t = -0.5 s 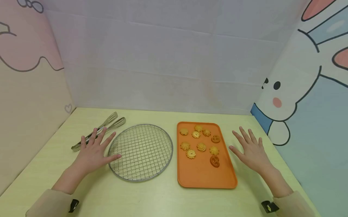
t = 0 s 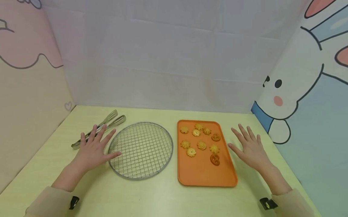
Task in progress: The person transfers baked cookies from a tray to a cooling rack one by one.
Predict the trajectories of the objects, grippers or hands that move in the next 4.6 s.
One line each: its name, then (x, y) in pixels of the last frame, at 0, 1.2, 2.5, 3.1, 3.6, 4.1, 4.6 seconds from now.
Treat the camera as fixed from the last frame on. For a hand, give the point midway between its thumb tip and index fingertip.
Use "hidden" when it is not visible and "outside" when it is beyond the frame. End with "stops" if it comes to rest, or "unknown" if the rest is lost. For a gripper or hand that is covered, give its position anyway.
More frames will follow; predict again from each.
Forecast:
metal tongs: (100, 129) (100, 129) (101, 127) (101, 125) (104, 120) (108, 117) (111, 114)
left hand: (117, 141) (107, 124) (104, 125) (104, 124) (108, 118) (112, 116) (115, 112)
right hand: (229, 137) (226, 133) (222, 140) stops

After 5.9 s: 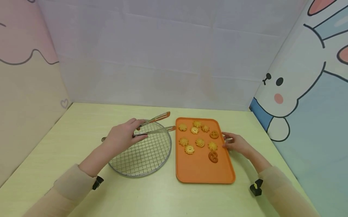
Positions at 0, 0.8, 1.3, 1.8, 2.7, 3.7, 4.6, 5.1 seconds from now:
metal tongs: (138, 131) (159, 139) (164, 142) (166, 143) (170, 144) (170, 145) (169, 143) (163, 137)
pale ring-shaped cookie: (189, 149) (189, 149) (189, 149) (189, 149) (191, 151) (192, 151) (191, 148) (186, 140)
left hand: (146, 130) (165, 141) (169, 144) (171, 145) (174, 147) (174, 147) (173, 145) (167, 139)

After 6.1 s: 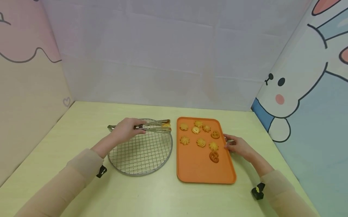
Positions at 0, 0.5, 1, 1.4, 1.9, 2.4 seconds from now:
metal tongs: (141, 127) (132, 127) stops
pale ring-shaped cookie: (166, 126) (157, 124) (154, 124) (153, 125) stops
left hand: (145, 127) (138, 127) stops

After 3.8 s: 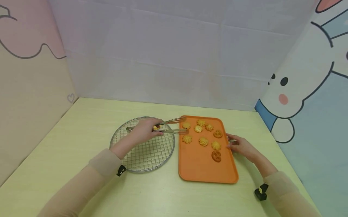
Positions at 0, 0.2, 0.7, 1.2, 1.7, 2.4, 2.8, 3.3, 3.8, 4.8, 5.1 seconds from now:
metal tongs: hidden (161, 128) (164, 131) (166, 131) (168, 131) (167, 131) (165, 129) (160, 127) (157, 125) (167, 126) (168, 126)
golden flower-shaped cookie: (187, 139) (187, 139) (187, 139) (187, 139) (187, 139) (186, 137) (186, 134) stops

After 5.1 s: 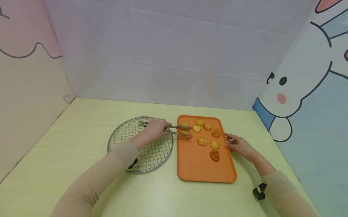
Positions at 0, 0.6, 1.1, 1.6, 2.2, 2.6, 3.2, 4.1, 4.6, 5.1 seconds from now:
metal tongs: (166, 128) (164, 127) (163, 126) (156, 125) (146, 130) (139, 134) (137, 136) (137, 132) (141, 130) (154, 129)
golden flower-shaped cookie: (185, 134) (185, 130) (184, 128) (180, 126) (172, 131) (164, 136) (161, 138) stops
left hand: (170, 130) (168, 129) (167, 127) (161, 126) (151, 131) (144, 136) (142, 138) (142, 133) (147, 131) (159, 130)

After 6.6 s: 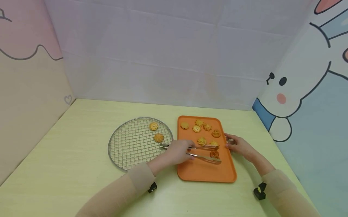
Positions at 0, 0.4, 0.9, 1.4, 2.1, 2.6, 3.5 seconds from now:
metal tongs: (191, 151) (193, 151) (194, 149) (195, 149) (196, 149) (195, 145) (182, 136)
brown pretzel-shaped cookie: (215, 155) (215, 155) (215, 155) (215, 155) (216, 154) (215, 151) (206, 139)
left hand: (195, 153) (196, 154) (198, 153) (199, 152) (199, 152) (199, 148) (188, 139)

